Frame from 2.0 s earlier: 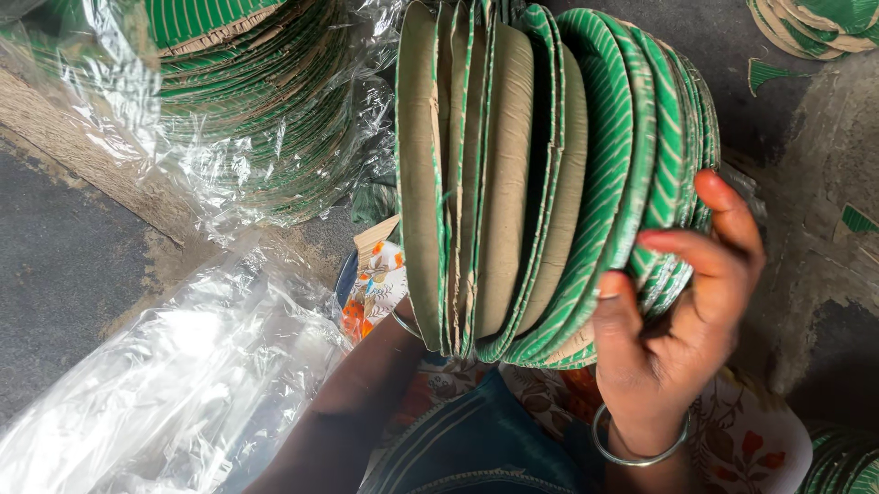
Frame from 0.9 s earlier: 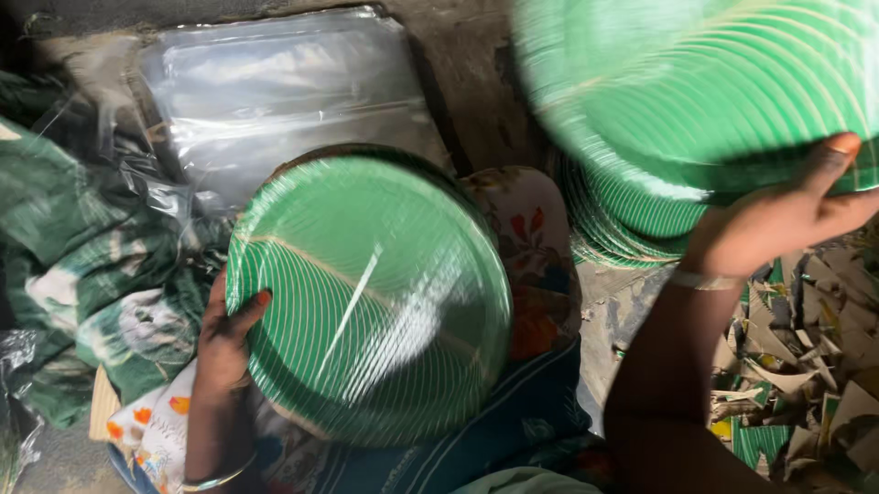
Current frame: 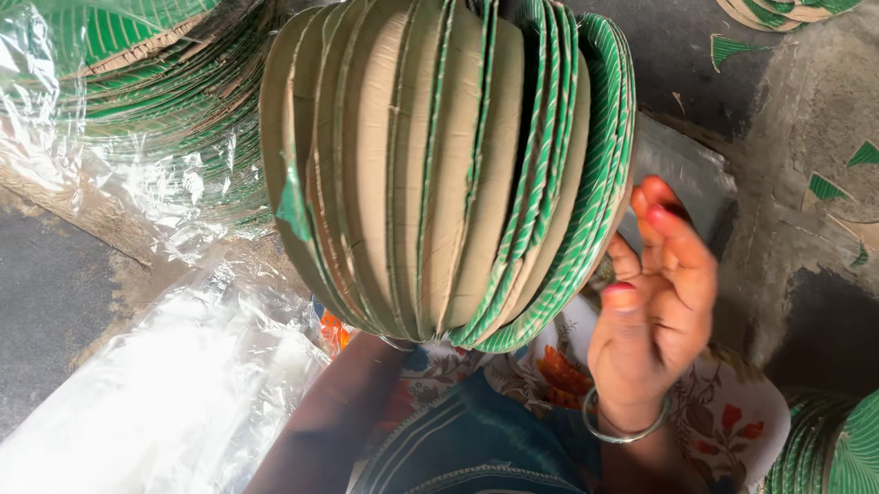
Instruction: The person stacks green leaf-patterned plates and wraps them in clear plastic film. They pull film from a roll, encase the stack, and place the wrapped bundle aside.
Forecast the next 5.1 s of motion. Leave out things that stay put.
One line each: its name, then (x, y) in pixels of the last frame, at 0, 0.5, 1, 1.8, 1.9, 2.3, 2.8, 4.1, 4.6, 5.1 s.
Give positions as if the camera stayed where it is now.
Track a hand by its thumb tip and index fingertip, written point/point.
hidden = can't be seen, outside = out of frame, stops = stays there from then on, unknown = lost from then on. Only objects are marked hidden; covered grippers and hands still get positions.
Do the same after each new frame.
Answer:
stack of green leaf-patterned plates: (446, 172) (454, 177) (472, 176) (502, 184) (517, 188) (536, 186) (552, 189) (558, 190) stops
left hand: (432, 227)/(462, 223) (426, 229)/(458, 225) (429, 224)/(464, 222) (431, 224)/(468, 221) (435, 221)/(472, 219) (455, 208)/(495, 208) (458, 210)/(499, 212) (453, 207)/(484, 214) stops
right hand: (631, 284)/(663, 221) (606, 284)/(619, 256) (581, 276)/(610, 262) (592, 282)/(612, 259) (579, 286)/(612, 270) (592, 281)/(620, 260) (579, 280)/(621, 264) (541, 315)/(585, 265) (536, 314)/(583, 266) (534, 316)/(595, 269)

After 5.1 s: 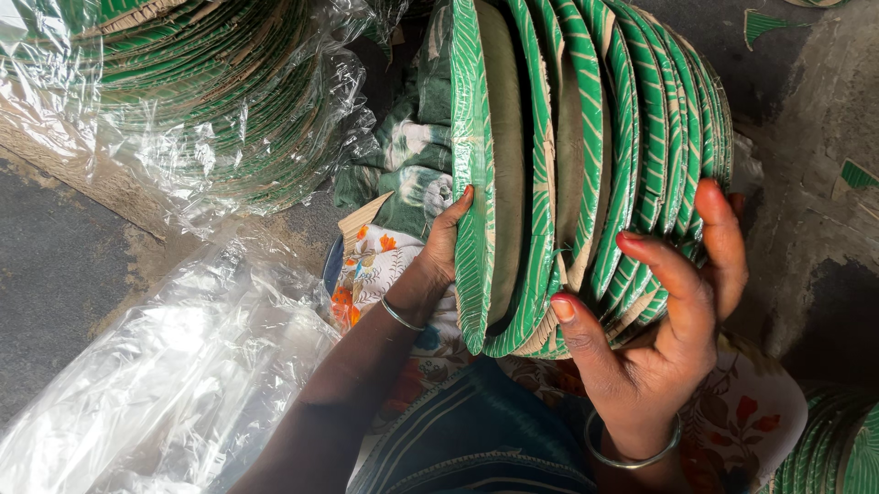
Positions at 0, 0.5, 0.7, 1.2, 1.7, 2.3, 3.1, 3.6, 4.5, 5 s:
stack of green leaf-patterned plates: (584, 172) (486, 168) (474, 167) (472, 168) (479, 169) (531, 168) (581, 155) (583, 156) (562, 325) (566, 324)
left hand: (470, 189)/(504, 196) (446, 199)/(487, 204) (443, 204)/(484, 208) (436, 206)/(478, 208) (438, 205)/(479, 205) (459, 192)/(500, 194) (473, 183)/(509, 188) (474, 184)/(506, 191) (504, 242)/(495, 217) (498, 262)/(507, 234)
right hand: (556, 299)/(624, 252) (748, 350)/(758, 248) (727, 320)/(726, 247) (599, 303)/(684, 247) (598, 293)/(663, 242) (552, 308)/(629, 274) (536, 320)/(624, 264) (545, 305)/(631, 272) outside (664, 330)/(683, 319)

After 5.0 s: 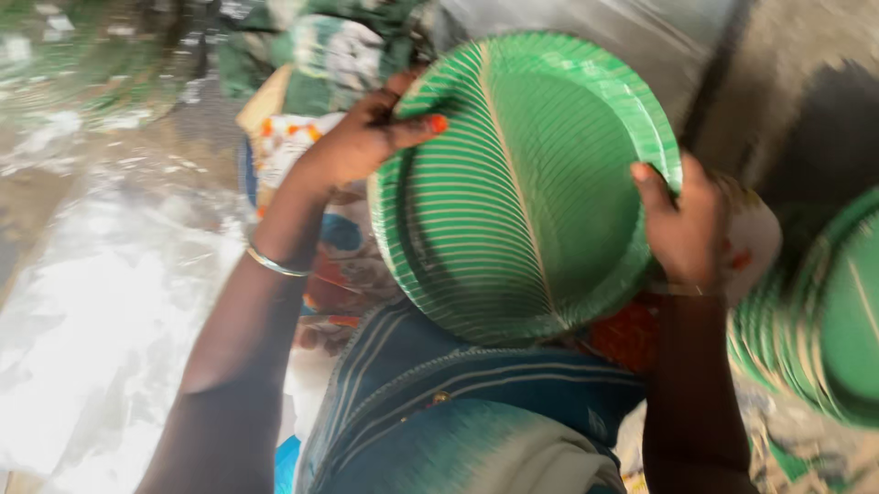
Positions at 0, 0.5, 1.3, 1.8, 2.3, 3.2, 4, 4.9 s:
stack of green leaf-patterned plates: (525, 189) (510, 182) (527, 192) (499, 202) (509, 214) stops
clear plastic bag: hidden hidden hidden outside outside outside (525, 99) outside
green leaf-patterned plate: hidden (795, 161) outside stops
left hand: (437, 128)/(445, 88) (428, 129)/(409, 66) (420, 147)/(430, 55) (452, 36)/outside outside (460, 49)/(469, 31) (562, 9)/(542, 3) outside
right hand: (635, 175)/(656, 158) (793, 217)/(790, 223) (655, 122)/(733, 59) (440, 250)/(437, 171) (503, 115)/(548, 30) (533, 58)/(527, 39) (515, 135)/(527, 116) outside

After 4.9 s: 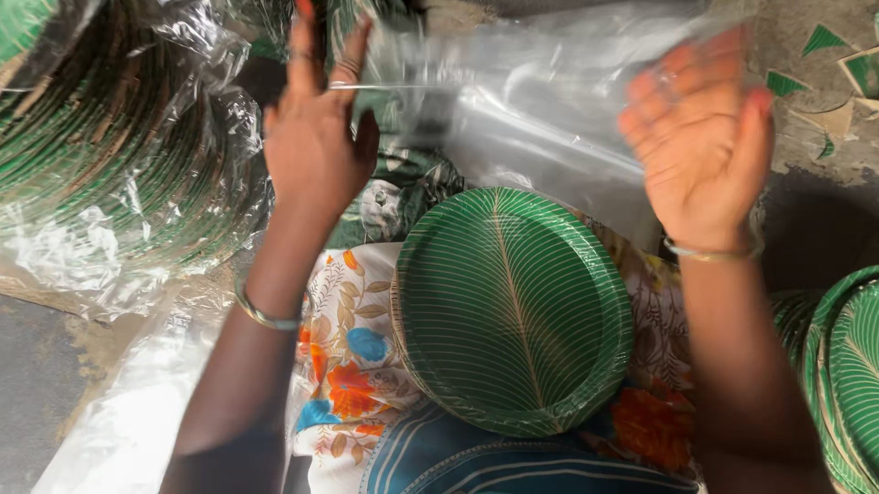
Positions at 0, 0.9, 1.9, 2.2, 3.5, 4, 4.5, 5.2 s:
stack of green leaf-patterned plates: (512, 312) (432, 287) (368, 274) (368, 268) (402, 121) (460, 154) outside hidden
clear plastic bag: (536, 96) (398, 128) (363, 196) (367, 205) (477, 66) (472, 106) outside hidden
left hand: (360, 134)/(360, 50) (317, 205)/(328, 199) (311, 271)/(302, 289) (337, 302)/(314, 309) (207, 16)/(182, 32) unknown
right hand: (697, 116)/(677, 71) (576, 242)/(557, 250) (416, 390)/(406, 311) (402, 363)/(403, 282) outside outside outside outside

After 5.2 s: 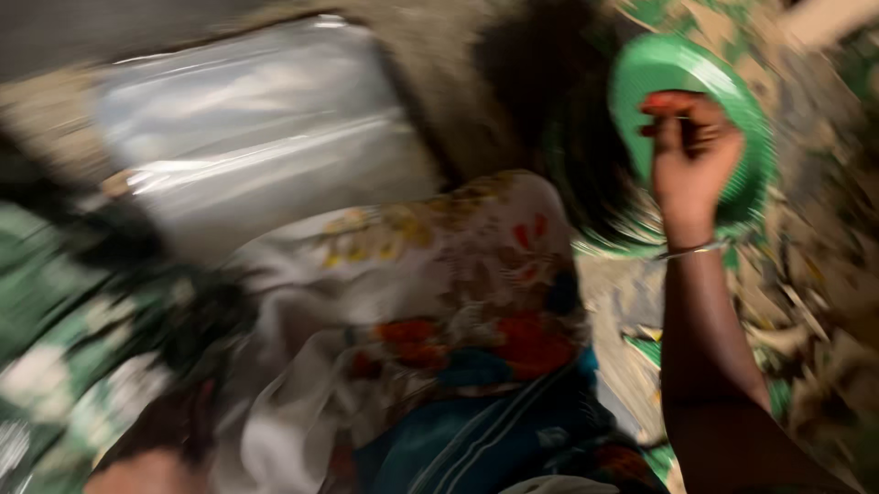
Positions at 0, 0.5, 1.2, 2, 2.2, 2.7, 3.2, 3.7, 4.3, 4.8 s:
stack of green leaf-patterned plates: (694, 137) (695, 135) (602, 144) (406, 302) (387, 351) (237, 351) (78, 399) (86, 408) (129, 402) (157, 360)
left hand: (199, 400)/(198, 385) (210, 393)/(202, 390) (299, 335)/(292, 305) (286, 393)/(274, 343) (263, 383)/(267, 360) (232, 358)/(246, 327) (215, 367)/(229, 330) (207, 365)/(222, 324) (205, 380)/(220, 335) (202, 352)/(219, 303)
right hand: (661, 93)/(647, 93) (569, 188)/(626, 151) (639, 213)/(634, 167) (516, 185)/(499, 175) (515, 263)/(486, 254) (380, 340)/(325, 283) (295, 388)/(241, 300) (254, 430)/(199, 329) (280, 463)/(259, 401) outside/(287, 403)

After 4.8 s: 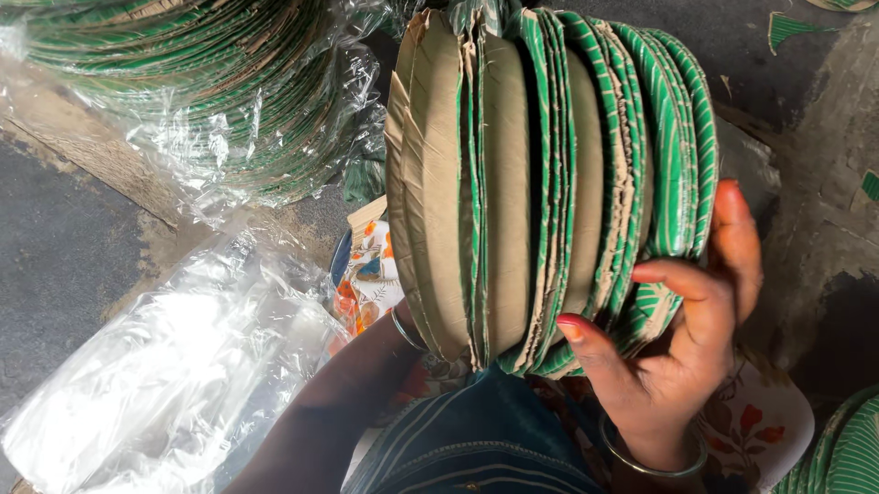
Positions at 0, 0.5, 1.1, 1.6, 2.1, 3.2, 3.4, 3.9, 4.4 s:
stack of green leaf-patterned plates: (549, 192) (578, 187) (602, 205) (563, 346) (549, 359) (559, 279) (559, 276) (564, 287) (559, 296)
left hand: (483, 219)/(513, 211) (503, 204)/(532, 195) (482, 209)/(502, 214) (519, 256)/(514, 231) (491, 269)/(494, 236) (501, 240)/(497, 216) (502, 238)/(496, 212) (497, 238)/(495, 216) (486, 243)/(489, 218)
right hand: (570, 319)/(639, 278) (622, 291)/(617, 267) (611, 313)/(721, 266) outside (672, 249)/(669, 240) (594, 235)/(596, 233) (595, 231)/(597, 228) (621, 221)/(618, 215) (605, 230)/(608, 229)

